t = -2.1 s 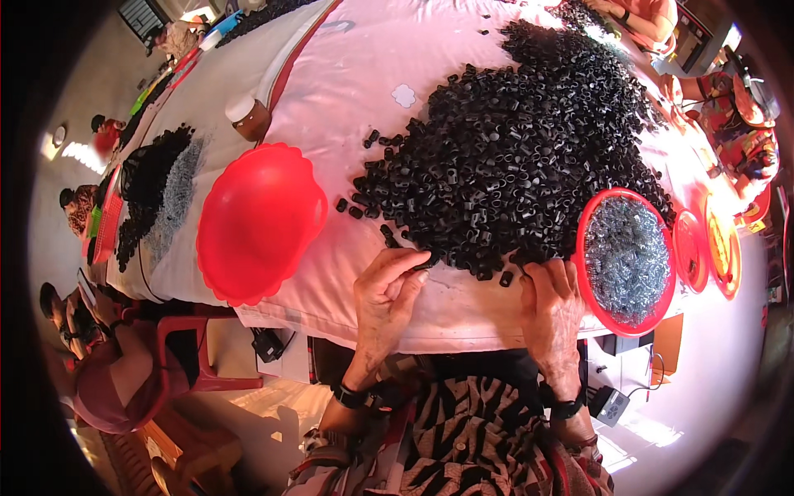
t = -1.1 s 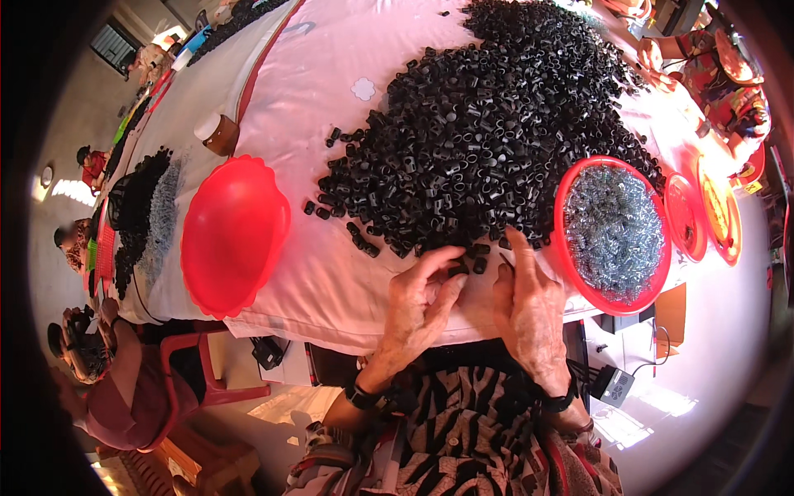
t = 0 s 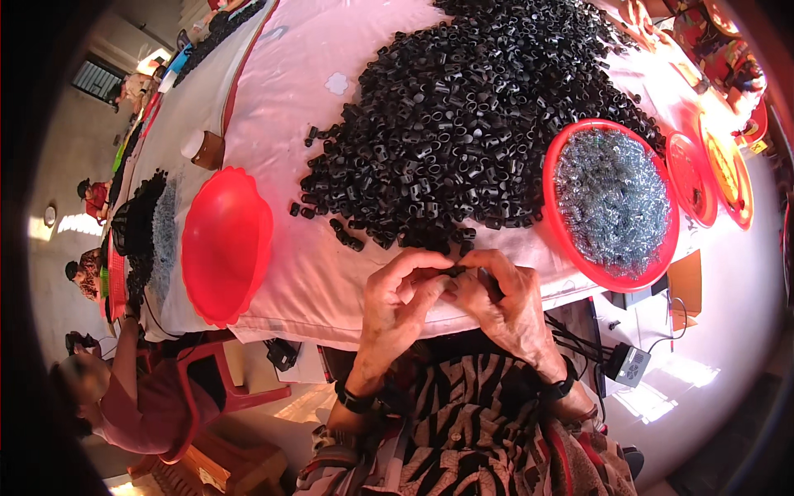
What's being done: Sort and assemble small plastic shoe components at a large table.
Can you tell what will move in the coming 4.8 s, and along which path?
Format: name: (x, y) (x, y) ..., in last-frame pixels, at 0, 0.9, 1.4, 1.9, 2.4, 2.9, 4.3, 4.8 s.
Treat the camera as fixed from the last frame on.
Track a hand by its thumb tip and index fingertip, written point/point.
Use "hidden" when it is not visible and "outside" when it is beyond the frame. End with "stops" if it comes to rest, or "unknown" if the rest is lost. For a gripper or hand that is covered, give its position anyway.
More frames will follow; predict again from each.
thin dark metal tool: (484, 280) (453, 278) (452, 276) (458, 282) (454, 276) (458, 277) hidden hidden
small black plastic buckle piece: (453, 270) (440, 267) (444, 272) (449, 278) (440, 273) (443, 269) (449, 255) (432, 264)
left hand: (442, 282)/(448, 263) (436, 280)/(438, 254) (428, 281)/(441, 262) (433, 283)/(444, 267) (434, 281)/(442, 256) (439, 277)/(440, 255) (438, 261)/(437, 247) (426, 265)/(437, 251)
right hand: (459, 285)/(467, 260) (461, 296)/(455, 270) (464, 309)/(462, 274) (463, 298)/(454, 292) (463, 295)/(455, 271) (456, 293)/(453, 278) (454, 278)/(461, 268) (450, 264)/(443, 296)

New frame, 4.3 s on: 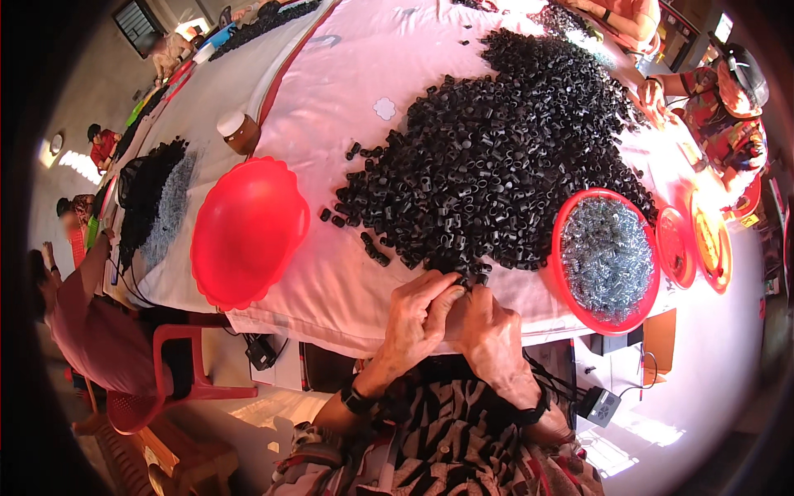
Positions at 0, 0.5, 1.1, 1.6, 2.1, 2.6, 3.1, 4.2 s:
thin dark metal tool: hidden hidden hidden (442, 305) (508, 284) (509, 278) (531, 290) hidden
small black plastic buckle piece: (465, 283) (455, 287) (433, 272) (422, 292) (393, 270) (406, 271) (411, 267) (383, 255)
left hand: (454, 287)/(455, 275) (446, 288)/(456, 278) (436, 283)/(438, 265) (428, 298)/(424, 277) (400, 277)/(397, 257) (408, 279)/(410, 263) (399, 278)/(407, 259) (451, 319)/(453, 297)
right hand: (463, 304)/(472, 297) (470, 290)/(459, 316) (462, 277)/(451, 290) (449, 310)/(438, 288) (510, 293)/(499, 281) (512, 291)/(509, 285) (529, 284)/(527, 275) (456, 305)/(457, 300)

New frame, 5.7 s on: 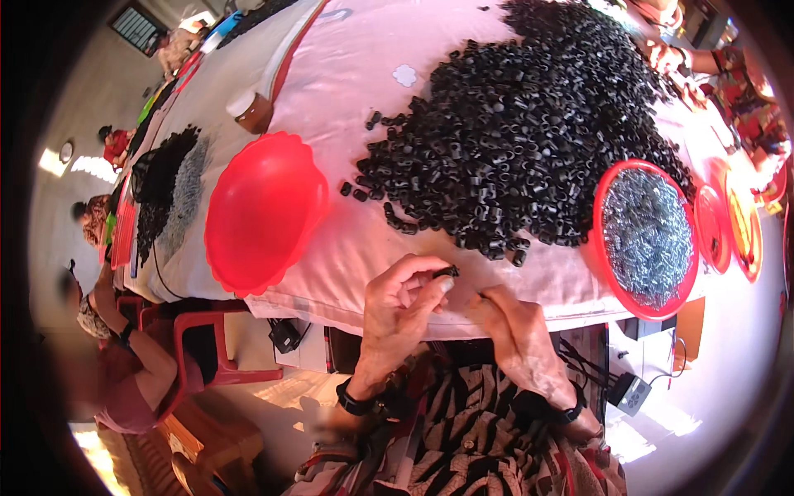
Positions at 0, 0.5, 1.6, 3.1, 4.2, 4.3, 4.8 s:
thin dark metal tool: (485, 298) (469, 293) hidden (482, 291) hidden hidden hidden
small black plastic buckle piece: (447, 273) (455, 282) (473, 292) (472, 282) (473, 285) (473, 279) (475, 299)
left hand: (451, 285)/(451, 268) (455, 294)/(456, 273) (459, 294)/(469, 281) (463, 294)/(464, 274) (464, 296)/(470, 279) (463, 295)/(469, 276) (467, 302)/(473, 286)
right hand: (489, 319)/(474, 303) (472, 308)/(468, 297) (471, 311)/(471, 298) (480, 297)/(482, 293) (479, 298)/(472, 312) (475, 292)/(467, 300) (499, 281)/(488, 306)

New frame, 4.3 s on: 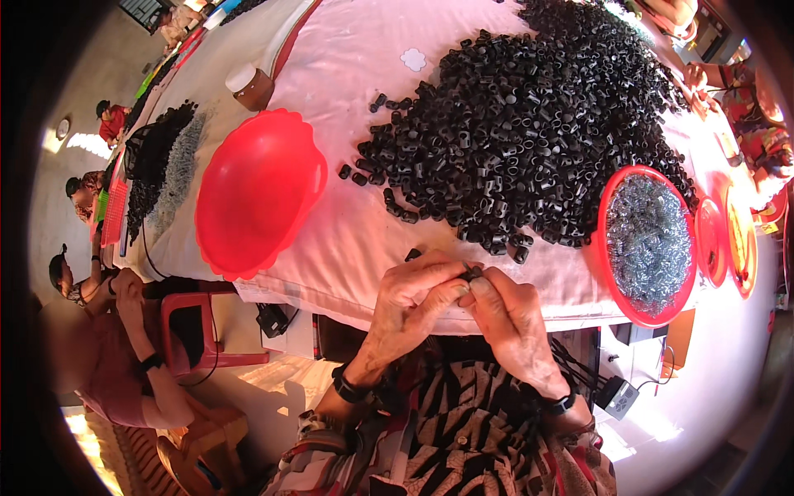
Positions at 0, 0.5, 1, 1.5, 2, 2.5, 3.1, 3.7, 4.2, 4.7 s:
thin dark metal tool: hidden hidden (498, 253) (555, 257) (573, 243) (554, 251) (570, 263) stops
small black plastic buckle piece: (471, 274) (472, 294) (460, 265) (465, 260) stops
left hand: (460, 289)/(467, 270) (463, 297)/(470, 280) (463, 275)/(465, 253) (465, 268)/(465, 252) (467, 265)/(470, 251) (463, 262)/(468, 247) (417, 257)/(416, 244) (427, 257)/(420, 239) (381, 221)/(373, 193) (381, 211)/(380, 162)
right hand: (472, 287)/(464, 295) (497, 277)/(485, 302) (504, 266)/(486, 258) (558, 276)/(564, 261) (552, 258)/(560, 245) (556, 283)/(568, 256) (547, 289)/(552, 281) (517, 285)/(518, 279) (520, 280)/(521, 277) (519, 279)/(518, 275)

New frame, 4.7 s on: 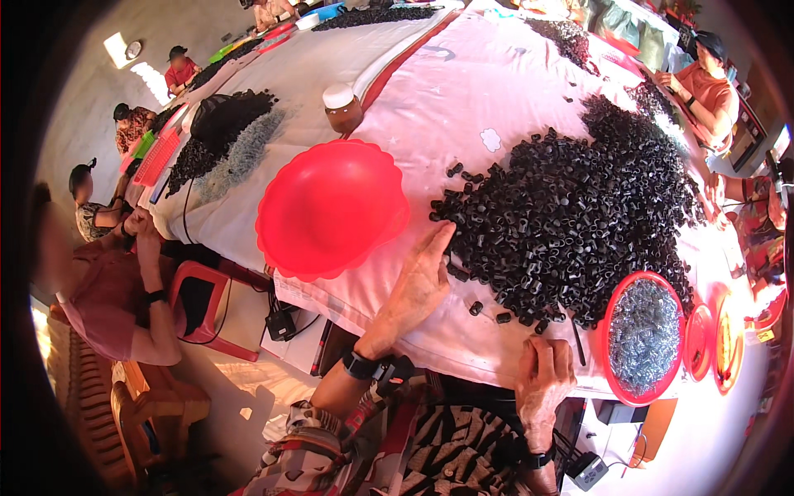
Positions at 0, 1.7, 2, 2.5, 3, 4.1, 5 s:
red scalloped plastic bowl: (333, 208) (373, 220) stops
left hand: (435, 262)/(448, 222) (407, 293)/(411, 264) (411, 290)/(411, 255) (479, 323)/(480, 309) (455, 319)/(460, 303) (492, 320)/(485, 294) (495, 318)/(488, 303)
right hand: (532, 347)/(534, 343) (537, 343)/(540, 338) (538, 341)/(539, 337) (540, 347)/(540, 342) (529, 346)/(530, 338) (512, 323)/(514, 318) (521, 341)/(525, 333)

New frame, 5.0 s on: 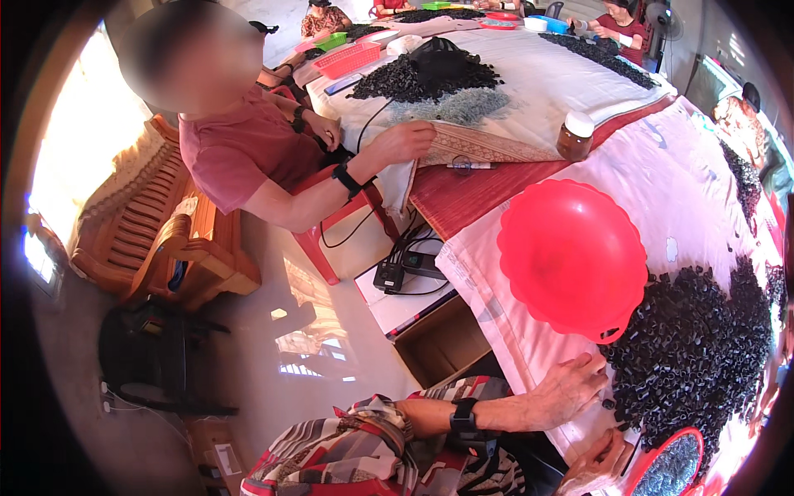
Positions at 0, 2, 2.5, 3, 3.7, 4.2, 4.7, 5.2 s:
left hand: (593, 397)/(599, 382) (584, 394)/(598, 382) (583, 391)/(598, 377) stops

